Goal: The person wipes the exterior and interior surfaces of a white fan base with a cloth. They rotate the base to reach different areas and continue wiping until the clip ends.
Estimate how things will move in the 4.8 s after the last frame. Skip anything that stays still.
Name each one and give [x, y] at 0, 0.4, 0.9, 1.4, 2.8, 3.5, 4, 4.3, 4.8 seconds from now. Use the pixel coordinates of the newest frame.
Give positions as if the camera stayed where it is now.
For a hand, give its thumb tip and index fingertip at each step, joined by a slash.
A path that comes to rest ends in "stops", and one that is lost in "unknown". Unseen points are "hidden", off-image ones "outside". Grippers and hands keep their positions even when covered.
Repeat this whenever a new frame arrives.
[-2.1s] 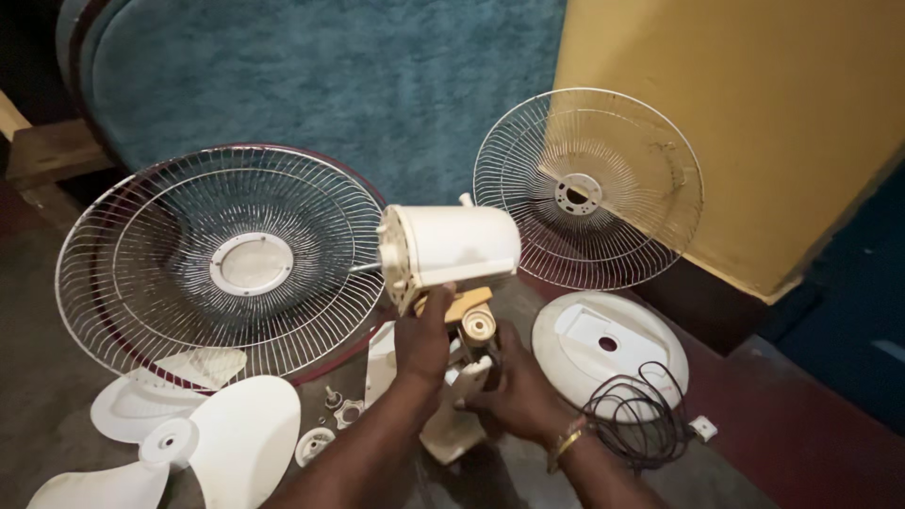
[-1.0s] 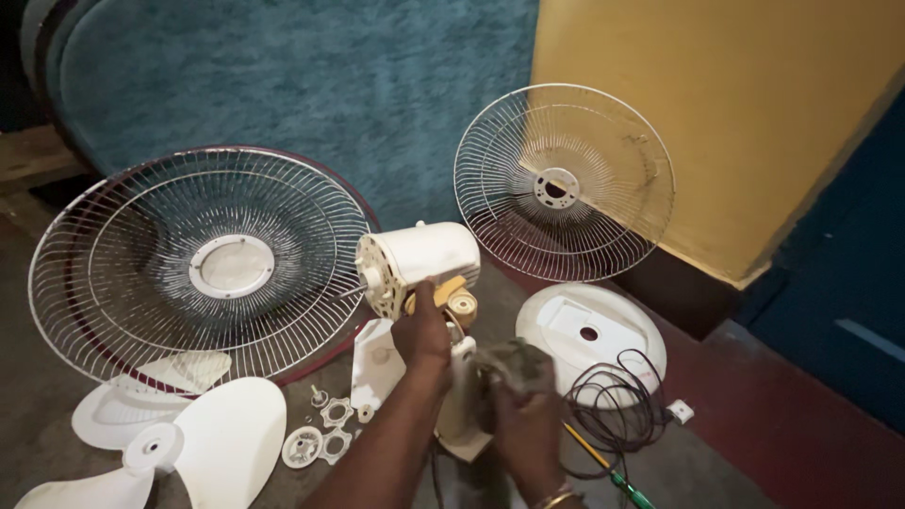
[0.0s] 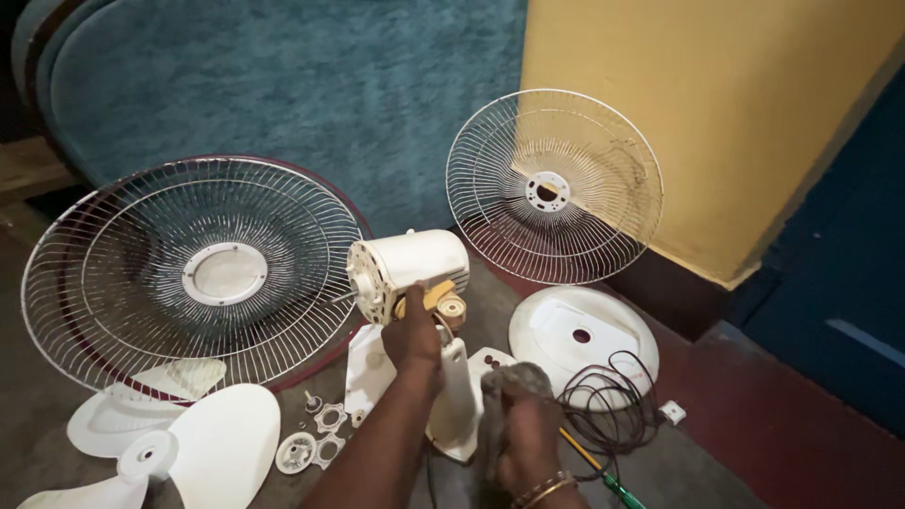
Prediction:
white fan stand with switch panel: [455, 399] [448, 393] [455, 388] [450, 401] [457, 391] [458, 380] [450, 389] [453, 383] [456, 398]
gray patterned cloth: [509, 393] [466, 383] [455, 407] [471, 378] [470, 410] [464, 414] [470, 379] [463, 404] [528, 371]
right hand: [507, 382]/[500, 376] [450, 411]/[472, 353] [475, 379]/[466, 364] [468, 412]/[462, 360] [471, 389]/[465, 367] [481, 392]/[488, 361] [463, 379]/[475, 364] [478, 375]/[462, 368] [548, 345]/[560, 322]

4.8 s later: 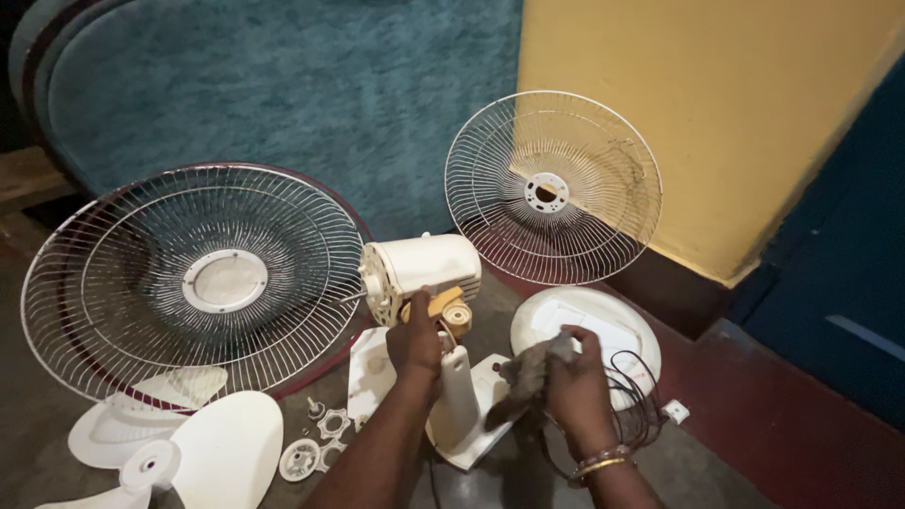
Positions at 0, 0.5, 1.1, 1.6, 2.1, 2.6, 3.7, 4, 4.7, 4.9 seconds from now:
gray patterned cloth: [529, 376] [463, 373] [473, 435] [473, 435] [485, 318] [500, 322] [479, 337] [501, 344] [556, 355] [552, 382]
right hand: [550, 350]/[561, 326] [445, 405]/[470, 364] [480, 407]/[479, 383] [483, 410]/[482, 389] [480, 337]/[485, 311] [517, 305]/[510, 295] [466, 338]/[480, 319] [540, 314]/[514, 306] [588, 326]/[570, 316] [561, 361]/[548, 358]

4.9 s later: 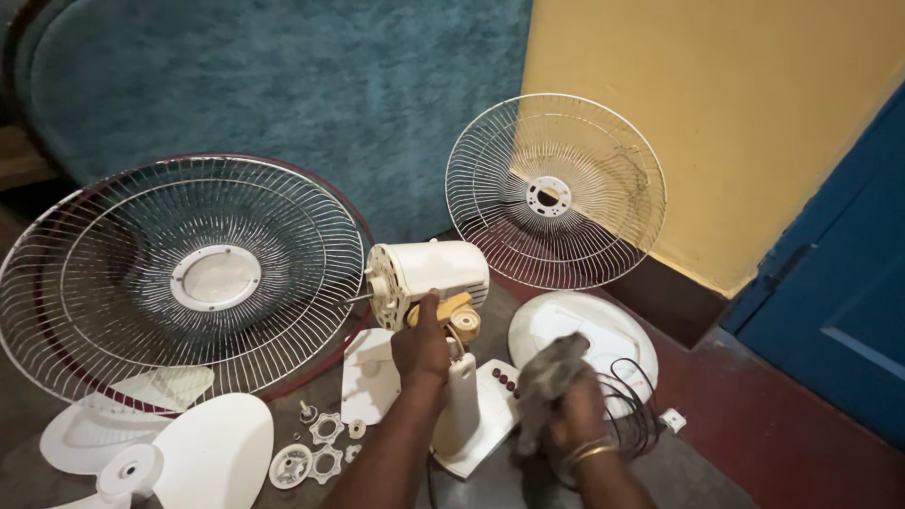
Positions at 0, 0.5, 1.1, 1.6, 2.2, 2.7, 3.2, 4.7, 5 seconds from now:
white fan motor housing: [428, 277] [434, 279] [429, 275] [429, 270] [429, 280] [445, 280] [432, 197] [423, 269] [427, 270]
white fan stand with switch panel: [460, 410] [463, 415] [458, 410] [459, 403] [459, 412] [467, 408] [459, 344] [470, 330] [472, 336]
gray patterned cloth: [549, 382] [505, 393] [498, 414] [498, 381] [476, 450] [501, 395] hidden [469, 383] [476, 388]
left hand: [434, 293]/[439, 319] [438, 294]/[442, 322] [432, 292]/[442, 315] [433, 291]/[444, 317] [435, 292]/[438, 322] [440, 297]/[456, 306] [427, 223]/[439, 230] [439, 282]/[462, 304] [454, 294]/[454, 318]
right hand: [559, 361]/[545, 357] [487, 421]/[471, 391] [498, 435]/[483, 403] [502, 383]/[508, 372] [480, 452]/[494, 425] [448, 414]/[469, 368] [444, 392]/[478, 363] [453, 332]/[485, 349] [458, 327]/[489, 345]

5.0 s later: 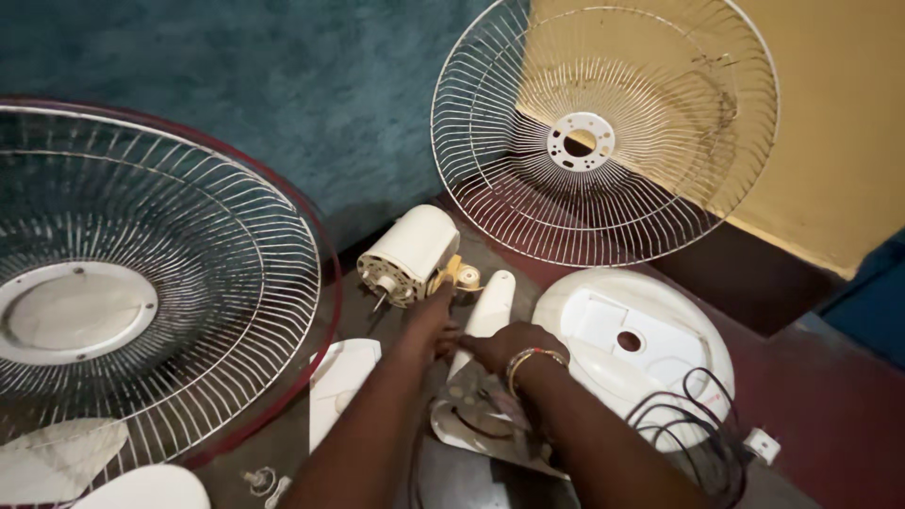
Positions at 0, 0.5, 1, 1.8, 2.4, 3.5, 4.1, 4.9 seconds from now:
white fan stand with switch panel: [478, 346] [487, 380] stops
gray patterned cloth: [488, 417] [700, 455] outside [671, 468] [695, 487] [700, 502] [699, 497] [725, 483]
coiled black power cord: [683, 445] [669, 448] [728, 481] [642, 508] [408, 352] [418, 410] [426, 383] [428, 453]
left hand: [448, 281]/[449, 309] outside outside [560, 437]/[550, 315] [381, 339]/[369, 347] [420, 366]/[387, 301] [376, 345]/[374, 325] [385, 372]/[393, 357]
right hand: [458, 337]/[500, 353] [664, 388]/[701, 408] [686, 508]/[755, 431] [613, 405]/[600, 358] [739, 429]/[699, 433] [719, 423]/[676, 423] [716, 413]/[672, 415] [754, 409]/[708, 417]

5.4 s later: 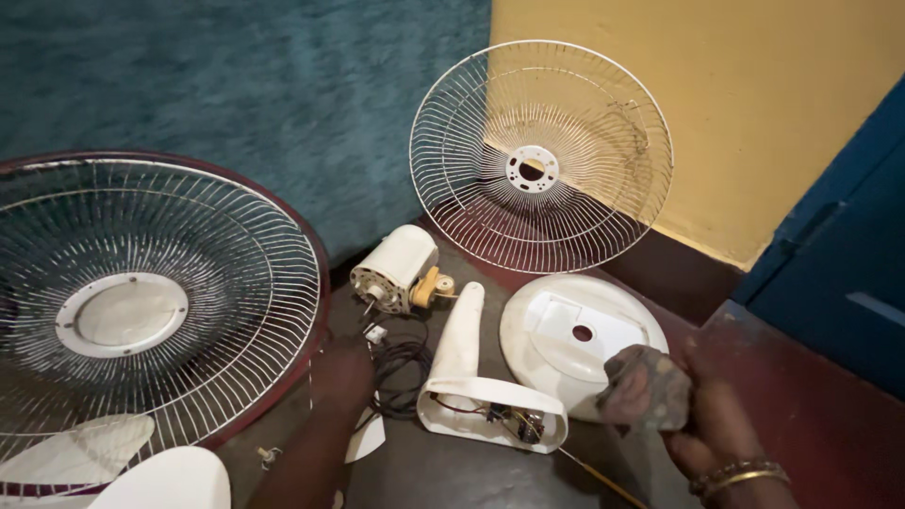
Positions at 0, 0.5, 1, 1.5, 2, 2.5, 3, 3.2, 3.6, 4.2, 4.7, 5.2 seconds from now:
white fan stand with switch panel: [455, 363] [455, 363] [444, 359] [425, 351] [408, 347] [404, 350] [399, 348] [390, 341] [397, 333] [417, 328] stops
gray patterned cloth: [643, 390] [684, 352] [696, 353] [681, 347] [679, 347] [702, 353] [668, 342] [677, 343] [672, 341] stops
coiled black power cord: [394, 373] [345, 333] stops
flat white cover plate: [349, 413] [349, 413] [349, 413] [349, 413] [349, 413] [349, 413] [349, 413] [349, 413] [349, 413] [349, 413] [349, 413] [331, 385]
left hand: [359, 357]/[356, 353] [468, 305]/[457, 294] [599, 387]/[560, 366] [490, 454]/[478, 433] [413, 454]/[429, 369] [568, 421]/[569, 345] [405, 426]/[357, 386] [377, 426]/[346, 385] [383, 411]/[352, 370] [400, 405]/[377, 374] [356, 374]/[343, 373] [367, 448]/[345, 425]
right hand: [682, 348]/[647, 353] [722, 343]/[708, 331] [734, 346]/[722, 344] [721, 337]/[706, 332] [722, 336]/[706, 334] [743, 343]/[713, 341] [706, 331]/[693, 333] [712, 334]/[699, 329] [709, 333]/[698, 332] stops

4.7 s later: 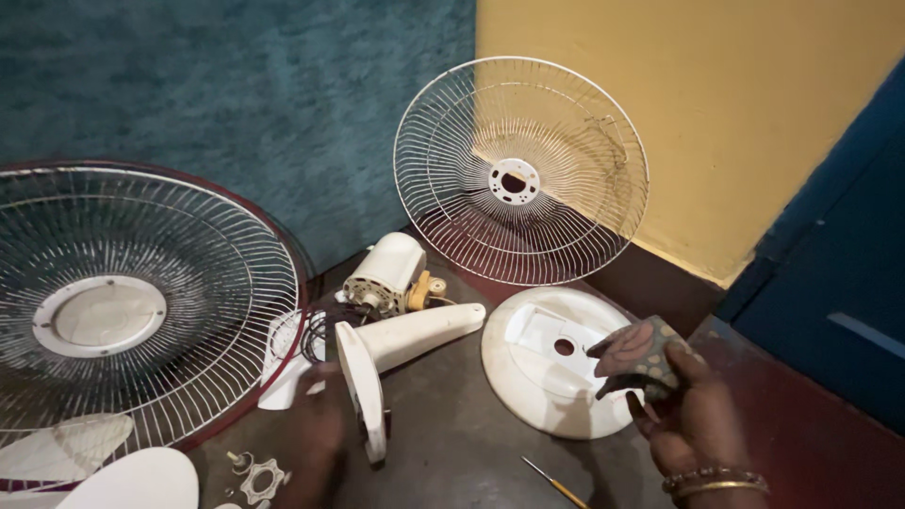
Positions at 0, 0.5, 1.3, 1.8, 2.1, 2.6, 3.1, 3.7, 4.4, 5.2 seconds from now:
gray patterned cloth: [636, 359] [639, 357] [637, 358] [636, 360] [652, 360] [678, 371] [657, 365] [691, 341] [491, 380] [479, 387]
round white fan base: [563, 361] [563, 361] [563, 361] [563, 361] [563, 361] [567, 362] [570, 356] [516, 380] [483, 424] [462, 420]
flat white cover plate: [290, 362] [304, 392] [302, 407] [303, 401] [302, 406] stops
left hand: [340, 383]/[328, 382] [348, 458]/[327, 435] [303, 400]/[302, 400] [338, 401]/[311, 347] [315, 380]/[304, 357] [524, 346]/[477, 354] [528, 333]/[510, 345] [472, 387]/[458, 360] [432, 374]/[413, 372] [433, 339]/[420, 340]
right hand: [674, 350]/[666, 350] [677, 348]/[669, 349] [676, 347]/[665, 343] [672, 350]/[662, 350] [696, 348]/[676, 336] [701, 362]/[665, 343] [693, 344]/[669, 332] [687, 336]/[680, 329] [500, 426]/[502, 384] [435, 451]/[474, 378]

